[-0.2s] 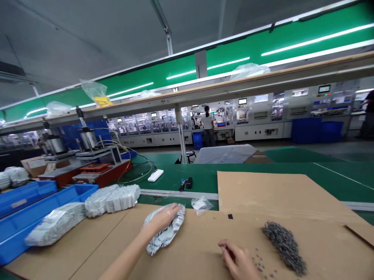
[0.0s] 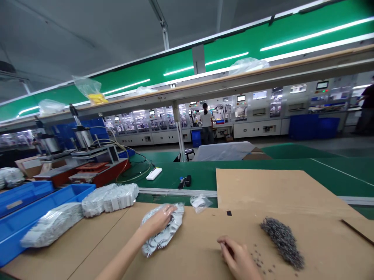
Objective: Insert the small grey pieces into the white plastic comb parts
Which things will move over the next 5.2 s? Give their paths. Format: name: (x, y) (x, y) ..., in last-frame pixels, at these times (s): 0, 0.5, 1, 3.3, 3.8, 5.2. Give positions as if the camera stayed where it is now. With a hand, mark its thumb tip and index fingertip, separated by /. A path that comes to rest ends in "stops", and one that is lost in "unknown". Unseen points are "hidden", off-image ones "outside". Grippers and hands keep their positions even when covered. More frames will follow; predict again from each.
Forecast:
stack of white plastic comb parts: hidden hidden (167, 216) (238, 255) (221, 260) (226, 264)
left hand: (169, 217)/(179, 210) (172, 217)/(181, 212) (162, 221)/(167, 214) (208, 279)/(209, 279) (148, 244)/(151, 235) (152, 270)/(153, 255)
right hand: (223, 245)/(219, 245) (222, 245)/(218, 246) (223, 245)/(217, 243) (225, 247)/(228, 247) (216, 266)/(217, 267) (217, 259)/(215, 246)

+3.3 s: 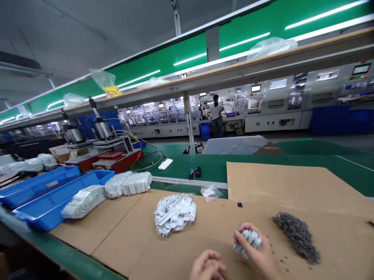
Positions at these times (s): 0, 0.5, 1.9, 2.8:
stack of white plastic comb parts: (248, 241) (231, 244) (236, 248) (231, 272)
white plastic comb part: hidden hidden (174, 244) (219, 276)
left hand: (218, 259)/(218, 259) (163, 224)/(165, 217) (166, 245)/(167, 234) (213, 257)/(221, 259)
right hand: (236, 233)/(238, 233) (226, 248)/(227, 249) (228, 242)/(225, 231) (226, 275)/(216, 262)

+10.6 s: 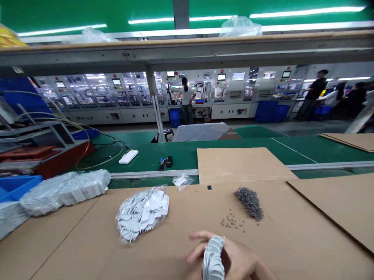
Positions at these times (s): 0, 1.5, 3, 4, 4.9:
stack of white plastic comb parts: (214, 260) (211, 270) (192, 260) (181, 264) (181, 265)
left hand: outside/(215, 272) (209, 272)/(206, 255) (200, 253)/(196, 251) (196, 261)/(189, 257) (196, 262)/(192, 259)
right hand: outside/(195, 240) outside/(197, 253) (245, 233)/(245, 235) (212, 271)/(212, 273) (205, 268)/(202, 271)

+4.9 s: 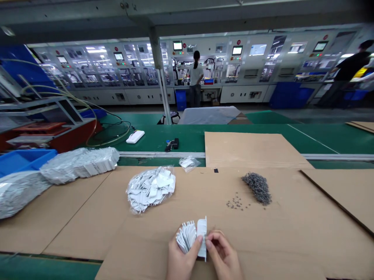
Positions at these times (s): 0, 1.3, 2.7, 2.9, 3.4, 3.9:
stack of white plastic comb parts: (187, 236) (186, 237) (188, 236) (187, 236) (179, 231) (200, 216)
white plastic comb part: (202, 237) (202, 239) (203, 237) (203, 237) (204, 218) (205, 217)
scattered small grey pieces: (237, 203) (237, 203) (237, 203) (237, 203) (235, 214) (233, 225)
left hand: (202, 235)/(197, 232) (200, 237)/(195, 232) (203, 237)/(197, 232) (203, 235)/(197, 230) (193, 228)/(188, 229) (206, 223)/(202, 214)
right hand: (210, 241)/(207, 243) (211, 240)/(209, 241) (209, 238)/(212, 232) (208, 242)/(210, 234) (235, 202)/(234, 191) (249, 230)/(243, 222)

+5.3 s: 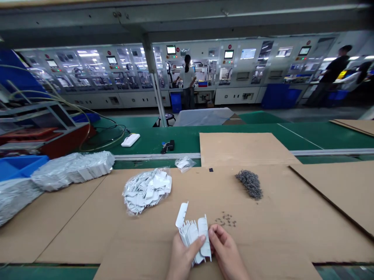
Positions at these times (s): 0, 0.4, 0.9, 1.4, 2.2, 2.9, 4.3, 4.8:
white plastic comb part: (205, 236) (204, 237) (199, 230) (200, 230) (186, 222) stops
right hand: (210, 230)/(210, 238) (210, 233)/(210, 239) (209, 236)/(207, 240) (208, 236)/(208, 239) (225, 229)/(226, 226) (242, 224)/(241, 222) (209, 243)/(211, 237) (209, 247)/(209, 248)

